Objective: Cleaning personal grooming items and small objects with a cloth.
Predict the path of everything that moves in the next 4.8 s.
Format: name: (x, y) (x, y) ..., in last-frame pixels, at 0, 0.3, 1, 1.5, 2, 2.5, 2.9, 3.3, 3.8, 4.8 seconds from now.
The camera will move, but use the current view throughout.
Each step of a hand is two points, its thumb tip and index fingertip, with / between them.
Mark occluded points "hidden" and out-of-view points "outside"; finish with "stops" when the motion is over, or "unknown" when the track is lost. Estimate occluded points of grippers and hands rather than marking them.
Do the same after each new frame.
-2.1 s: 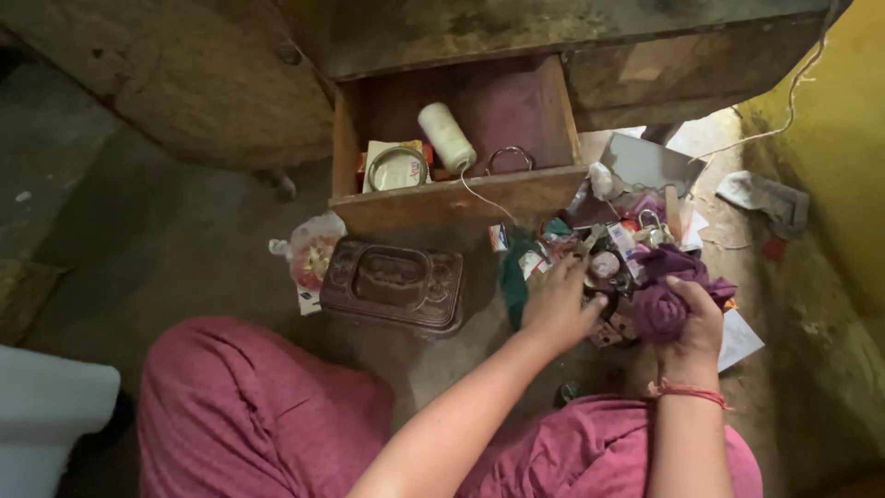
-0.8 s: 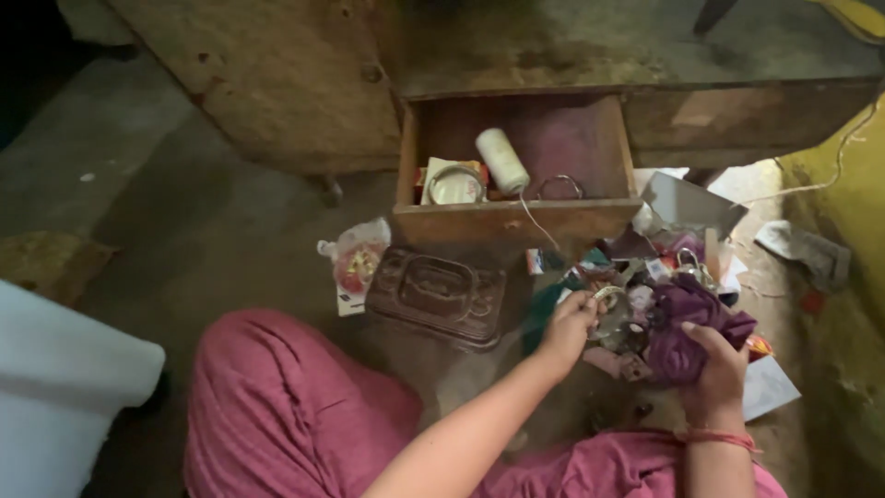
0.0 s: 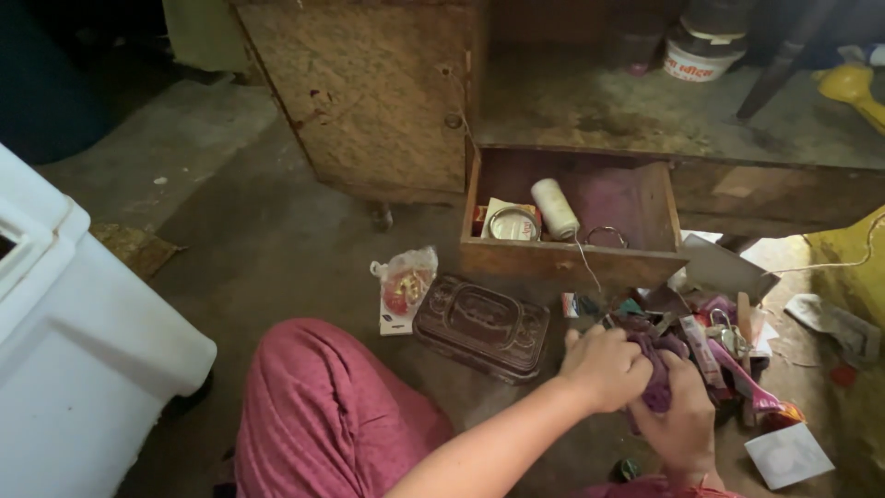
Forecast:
purple cloth: (658, 371) (666, 374) (648, 368) (656, 371) (627, 392) (654, 383) (650, 378) (633, 386) (648, 356) (661, 376)
left hand: (644, 362)/(633, 369) (657, 366)/(644, 360) (630, 352)/(622, 356) (653, 376)/(650, 384) (632, 387)/(632, 390) (643, 372)/(631, 382) (656, 387)/(644, 389) (653, 402)/(636, 400) (637, 378)/(620, 364) (650, 381)/(638, 365)
right hand: (630, 388)/(662, 350) (648, 378)/(670, 349) (636, 378)/(660, 345) (655, 372)/(658, 359) (652, 373)/(640, 365) (642, 381)/(665, 357) (652, 383)/(653, 367) (644, 385)/(640, 388) (638, 367)/(667, 337) (652, 378)/(676, 354)

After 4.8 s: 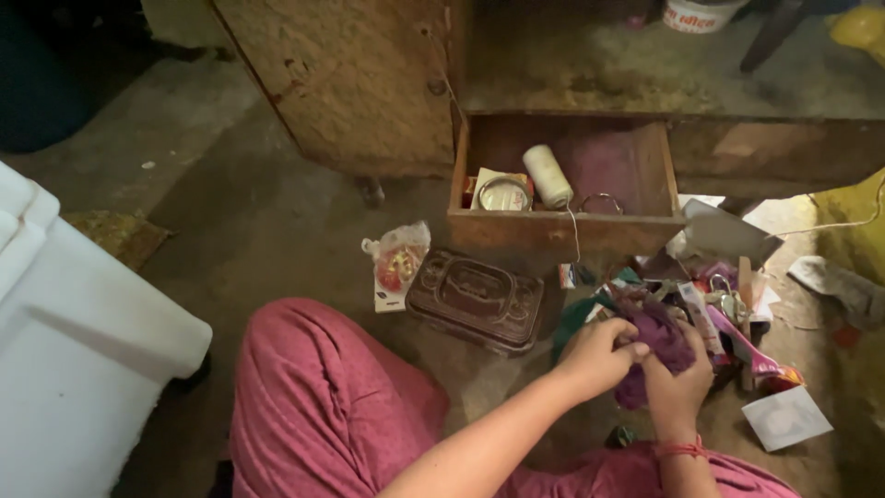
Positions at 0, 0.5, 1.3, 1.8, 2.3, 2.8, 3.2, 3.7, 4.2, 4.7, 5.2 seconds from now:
purple cloth: (655, 343) (639, 373) (636, 341) (647, 347) (647, 348) (643, 367) (673, 316) (630, 165) (595, 164) stops
wide silver bangle: hidden (657, 340) (666, 355) (670, 356) (673, 356) (631, 312) (556, 221) (556, 157) (540, 169) (538, 187) (533, 196)
left hand: (643, 349)/(632, 333) (639, 353)/(641, 346) (660, 370)/(657, 372) (626, 331)/(624, 347) (655, 364)/(659, 360) (599, 319)/(613, 313) (550, 246)/(555, 244) (548, 166)/(546, 161) (526, 185)/(541, 174) (526, 208)/(534, 191) (537, 220)/(534, 200)
right hand: (646, 346)/(670, 321) (652, 340)/(639, 337) (667, 347)/(655, 347) (637, 350)/(653, 329) (665, 348)/(653, 351) (643, 340)/(623, 326) (675, 322)/(687, 290) (620, 191)/(652, 156) (582, 184)/(611, 159) (586, 196)/(623, 174) (586, 195)/(621, 171)

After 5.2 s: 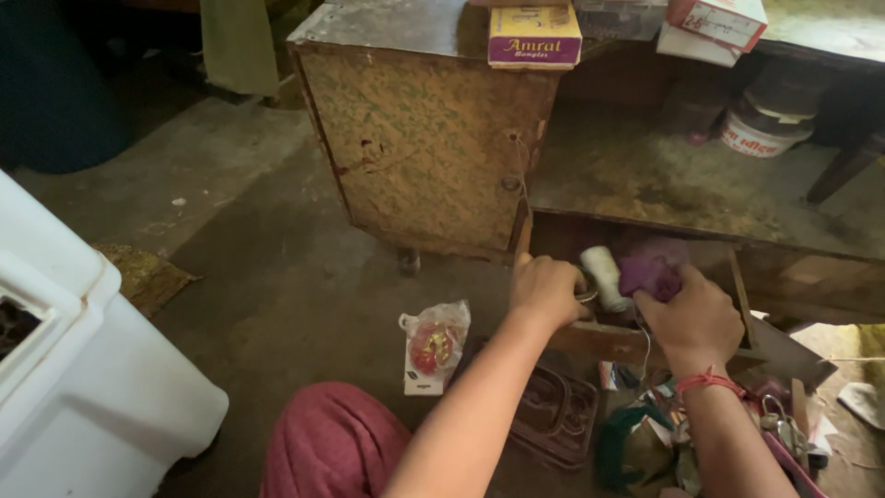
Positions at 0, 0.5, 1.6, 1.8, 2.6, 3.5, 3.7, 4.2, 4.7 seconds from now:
purple cloth: (650, 271) (651, 273) (717, 394) (769, 418) (788, 455) (812, 474) (810, 471) (796, 465) (802, 460)
wide silver bangle: (584, 290) (582, 292) (553, 254) stops
red and white cream carton: (735, 417) (735, 417) (735, 417) (735, 417) (735, 417) (735, 417) (735, 417) (735, 417) (728, 389)
left hand: (584, 314)/(581, 292) (573, 301)/(567, 296) (639, 384)/(641, 333) (686, 430)/(696, 376) (711, 492)/(713, 432) outside/(762, 445) (739, 497)/(762, 442) (726, 453)/(742, 420) (738, 446)/(736, 434)
right hand: (637, 295)/(674, 276) (638, 297)/(674, 279) (707, 417)/(750, 393) (754, 437)/(795, 424) (763, 457)/(811, 471) (811, 460)/(847, 482) (812, 458)/(844, 478) (800, 449)/(825, 468) (806, 445)/(829, 466)

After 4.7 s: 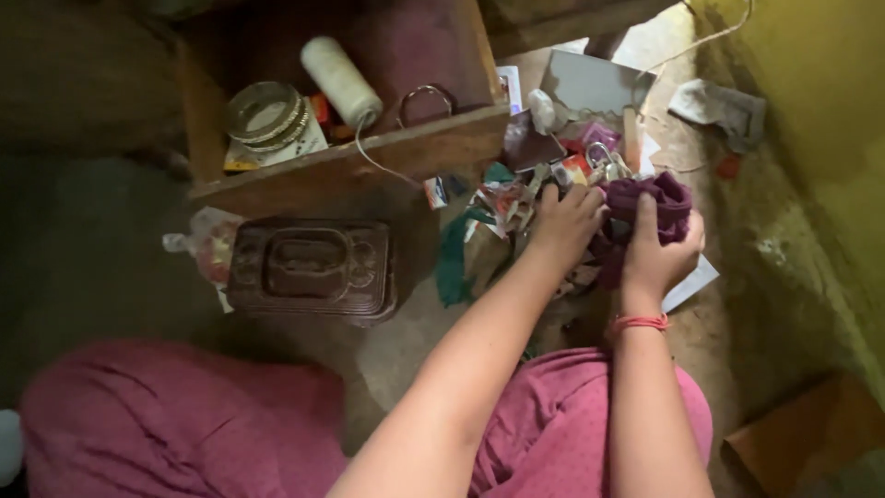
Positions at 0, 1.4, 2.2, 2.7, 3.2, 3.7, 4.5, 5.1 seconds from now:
purple cloth: (647, 212) (678, 209) (417, 272) (290, 299) (221, 301) (254, 350) (275, 314) (337, 304)
red and white cream carton: (575, 170) (579, 165) (437, 321) (366, 345) (350, 331) (314, 255) (374, 370) (360, 372)
left hand: (599, 220)/(597, 209) (618, 174)/(567, 149) (414, 246)/(450, 233) (306, 275)/(348, 247) (304, 257)/(336, 230) (267, 282)/(316, 247) (332, 305)/(366, 274) (312, 308)/(373, 276)
right hand: (647, 197)/(672, 205) (684, 200)/(707, 187) (397, 323)/(410, 260) (284, 339)/(288, 286) (205, 333)/(200, 247) (253, 390)/(239, 331) (279, 346)/(248, 288) (328, 344)/(344, 335)

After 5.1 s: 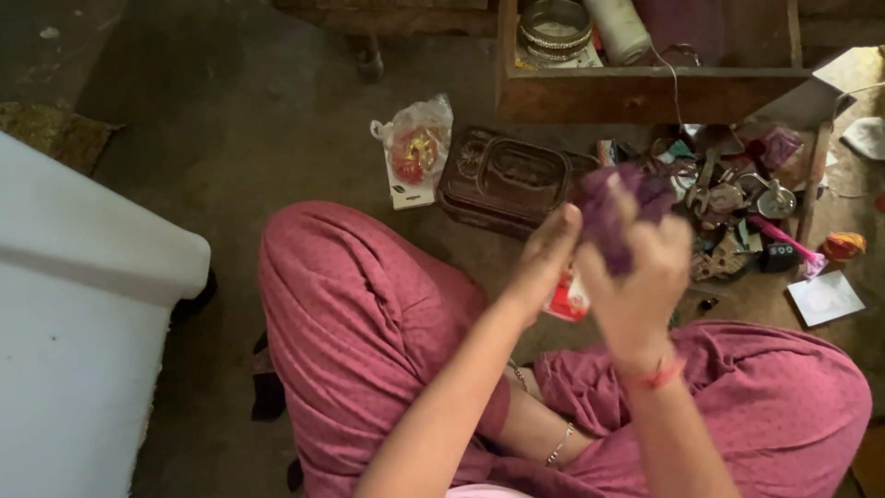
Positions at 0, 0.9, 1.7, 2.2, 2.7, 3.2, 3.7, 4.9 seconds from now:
purple cloth: (622, 210) (664, 229) (610, 201) (603, 259) (637, 223) (640, 231) (603, 275) (670, 225)
red and white cream carton: (568, 286) (609, 251) (563, 254) (551, 237) (579, 253) (588, 248) (567, 240) (621, 248)
left hand: (571, 215)/(597, 210) (616, 248)/(601, 210) (540, 214)/(584, 207) (516, 198)/(558, 217) (563, 217)/(584, 191) (588, 211)/(590, 205) (571, 210)/(559, 203) (613, 212)/(638, 241)
right hand: (595, 243)/(618, 238) (723, 206)/(697, 190) (591, 213)/(616, 151) (590, 262)/(605, 219) (630, 208)/(629, 175) (646, 211)/(648, 182) (601, 264)/(609, 230) (670, 212)/(685, 179)

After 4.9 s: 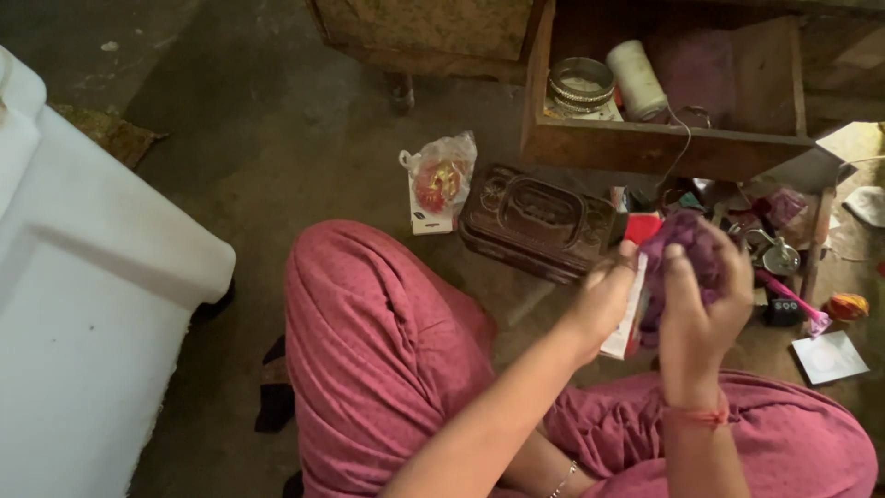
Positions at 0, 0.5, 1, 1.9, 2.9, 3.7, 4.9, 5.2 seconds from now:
purple cloth: (680, 266) (641, 292) (679, 252) (672, 245) (656, 252) (648, 227) (676, 258) (645, 246)
red and white cream carton: (631, 285) (601, 248) (623, 286) (617, 282) (621, 253) (614, 240) (600, 237) (594, 213)
left hand: (625, 250)/(647, 280) (600, 219)/(616, 237) (651, 260)/(630, 238) (624, 262)/(631, 255) (604, 234)/(615, 236) (619, 226)/(616, 218) (600, 219)/(596, 218) (595, 215)/(611, 209)
right hand: (681, 254)/(697, 225) (644, 285)/(648, 256) (685, 235)/(683, 222) (677, 242)/(669, 232) (659, 252)/(665, 240) (630, 226)/(654, 195) (686, 243)/(689, 224) (640, 254)/(663, 221)

